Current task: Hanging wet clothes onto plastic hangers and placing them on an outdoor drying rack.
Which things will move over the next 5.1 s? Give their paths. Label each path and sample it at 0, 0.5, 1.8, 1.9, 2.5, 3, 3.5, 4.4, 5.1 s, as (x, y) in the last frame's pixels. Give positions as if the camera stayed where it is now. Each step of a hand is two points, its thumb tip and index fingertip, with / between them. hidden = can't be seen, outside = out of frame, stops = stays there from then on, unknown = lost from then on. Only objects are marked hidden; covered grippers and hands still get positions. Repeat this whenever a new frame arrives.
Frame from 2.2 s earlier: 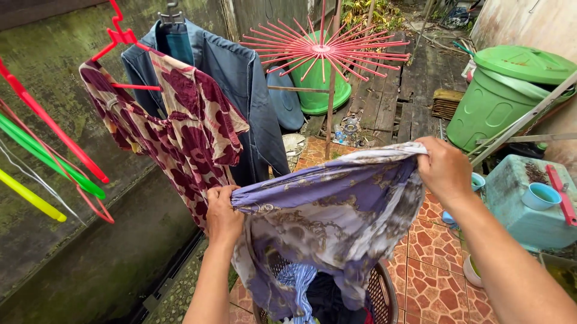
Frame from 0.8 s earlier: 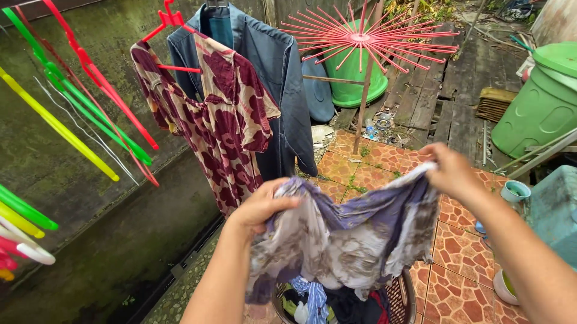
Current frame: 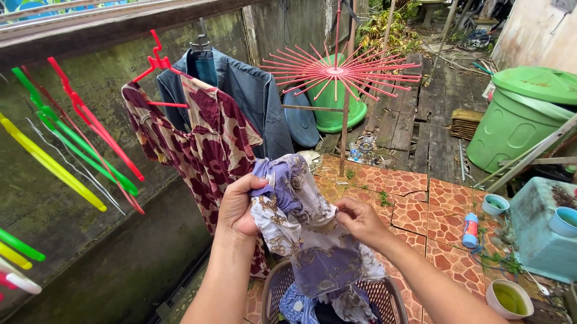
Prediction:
purple and white patterned dress: (311, 229) (317, 247) (247, 258) (238, 260) (233, 270) (232, 264) (249, 283) (274, 283) (276, 268)
red plastic hanger: (99, 126) (99, 126) (99, 126) (99, 126) (126, 136) (141, 107) (245, 151) (314, 245) (287, 241)
left hand: (264, 181)/(281, 166) (251, 198)/(234, 179) (215, 244)/(219, 235) (219, 246)/(220, 237) (231, 253)/(230, 253) (233, 253)/(233, 250) (244, 238)/(243, 227) (258, 220)/(264, 209) (259, 232)/(257, 219)
right hand: (335, 214)/(333, 211) (359, 176)/(358, 176) (246, 216)/(252, 215) (242, 216)/(248, 215) (130, 113)/(145, 102) (169, 90)/(165, 83) (296, 154)/(289, 133) (327, 243)/(320, 235) (298, 236)/(292, 227)

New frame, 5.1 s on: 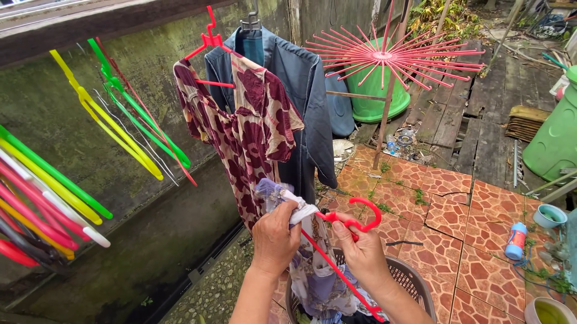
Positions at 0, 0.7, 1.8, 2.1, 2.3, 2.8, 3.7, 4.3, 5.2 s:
purple and white patterned dress: (311, 257) (300, 256) (303, 261) (298, 261) (298, 258) (294, 263) (301, 256) (296, 240) (311, 256)
red plastic hanger: (334, 232) (332, 231) (341, 200) (345, 201) (339, 199) (295, 202) (303, 195) (278, 178) (299, 185)
left hand: (296, 219)/(295, 205) (293, 201)/(283, 177) (302, 200)/(286, 199) (304, 201)/(289, 199) (298, 202)/(284, 201) (259, 211)/(246, 212) (271, 207)/(257, 209) (248, 198)/(236, 202) (251, 196)/(250, 190)
right hand: (337, 227)/(330, 217) (339, 230)/(331, 218) (346, 224)/(378, 200) (329, 247)/(335, 243) (317, 252)/(326, 233) (359, 232)/(356, 223) (387, 193)/(390, 192) (378, 193)/(388, 177) (368, 192)/(378, 187)

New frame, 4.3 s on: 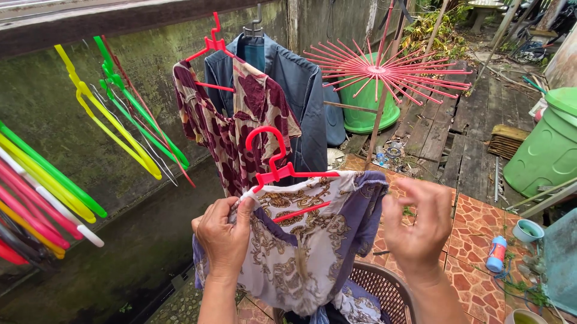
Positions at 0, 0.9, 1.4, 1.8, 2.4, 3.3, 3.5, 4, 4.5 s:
purple and white patterned dress: (298, 243) (313, 258) (298, 247) (306, 223) (302, 197) (239, 162) (229, 168) (224, 190) (222, 188)
red plastic hanger: (281, 182) (302, 189) (302, 168) (289, 119) (273, 80) (188, 47) (181, 52) (168, 97) (168, 97)
left hand: (251, 200)/(239, 203) (256, 198)/(254, 192) (196, 194)/(199, 207) (265, 247)/(244, 220) (253, 264)/(260, 260) (114, 204)/(127, 187) (105, 199)/(121, 182) (196, 272)/(195, 281) (192, 294)/(197, 282)
right hand: (380, 198)/(390, 183) (369, 197)/(379, 193) (370, 179)/(380, 173) (366, 146)/(377, 141) (350, 112)/(363, 109) (252, 63)/(264, 62) (249, 72)/(256, 65) (261, 118)/(275, 87) (266, 258)/(285, 243)

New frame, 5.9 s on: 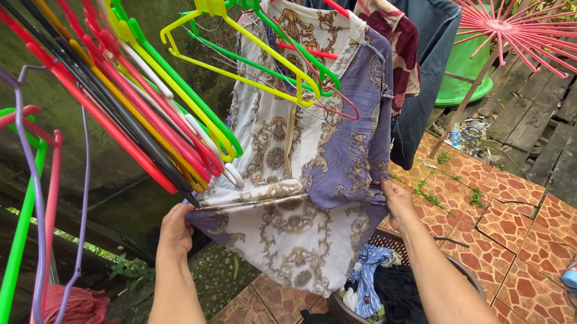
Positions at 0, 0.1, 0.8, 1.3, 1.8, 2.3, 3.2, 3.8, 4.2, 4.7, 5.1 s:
purple and white patterned dress: (298, 162) (297, 158) (290, 171) (280, 163) (292, 173) (420, 124) stops
black garment: (399, 293) (399, 293) (399, 293) (399, 293) (399, 293) (399, 293) (399, 293) (399, 293) (399, 293) (408, 286) (435, 303)
left hand: (191, 207)/(187, 209) (204, 210)/(202, 211) (175, 180)/(164, 172) (180, 201)/(177, 203) (202, 221)/(200, 221) (220, 227)/(199, 226) (282, 240)/(278, 234) (337, 267)/(335, 260) (349, 267)/(346, 259) (352, 268)/(351, 261) (409, 289)/(400, 253)
right hand: (379, 186)/(374, 193) (363, 196)/(361, 202) (353, 188)/(360, 172) (347, 213)/(347, 205) (349, 229)/(348, 230) (375, 252)/(371, 252) (410, 299)/(403, 297) (399, 313)/(397, 310) (381, 300)/(393, 294) (407, 293)/(407, 299) (476, 279)/(461, 274)

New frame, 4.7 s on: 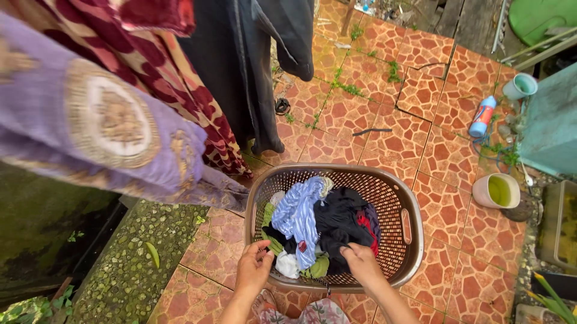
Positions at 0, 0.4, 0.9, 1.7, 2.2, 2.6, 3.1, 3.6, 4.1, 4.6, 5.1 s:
black garment: (343, 225) (371, 268) (372, 264) (328, 254) (324, 244) (344, 234) (329, 244) (294, 228) (277, 214) (294, 224) (299, 143)
left hand: (271, 253)/(269, 242) (338, 285)/(318, 234) (328, 287)/(321, 269) (320, 266)/(324, 265) (299, 259)/(305, 261) (344, 290)/(327, 254) (325, 272)/(317, 264) outside unknown
right hand: (342, 248)/(342, 253) (425, 291)/(401, 280) (458, 239)/(464, 258) (330, 259)/(330, 262) (348, 235)/(354, 241) (341, 235)/(341, 242) (375, 237)/(378, 246) (386, 215)/(391, 218) (383, 221)/(383, 224) (353, 273)/(341, 235) (411, 206)/(445, 169)

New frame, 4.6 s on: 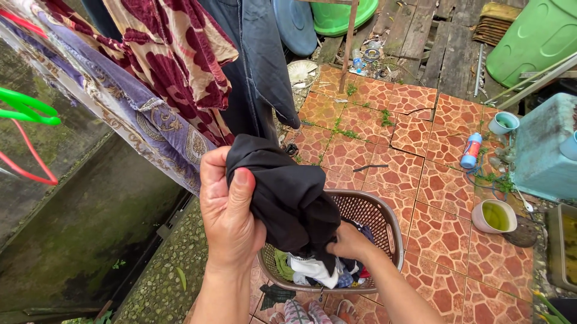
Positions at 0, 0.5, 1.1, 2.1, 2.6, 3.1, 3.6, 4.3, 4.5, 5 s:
black garment: (288, 202) (283, 149) (273, 168) (451, 145) (344, 179) (313, 222) (318, 217) (285, 244) (277, 261) (286, 251)
left hand: (243, 172)/(238, 157) (190, 126)/(190, 110) (204, 137)/(191, 107) (358, 152)/(370, 104) (280, 143)/(304, 131) (258, 182)/(272, 183) (292, 200)/(272, 166) (275, 208)/(289, 199) (262, 218)/(286, 216) (271, 228)/(268, 214)
right hand: (331, 236)/(321, 208) (358, 178)/(380, 155) (329, 181)/(311, 181) (505, 56)/(443, 28) (380, 161)/(386, 126) (370, 156)/(355, 155) (366, 160)/(359, 148) (313, 222)/(313, 161) (305, 260)/(283, 191) (297, 221)/(292, 211)

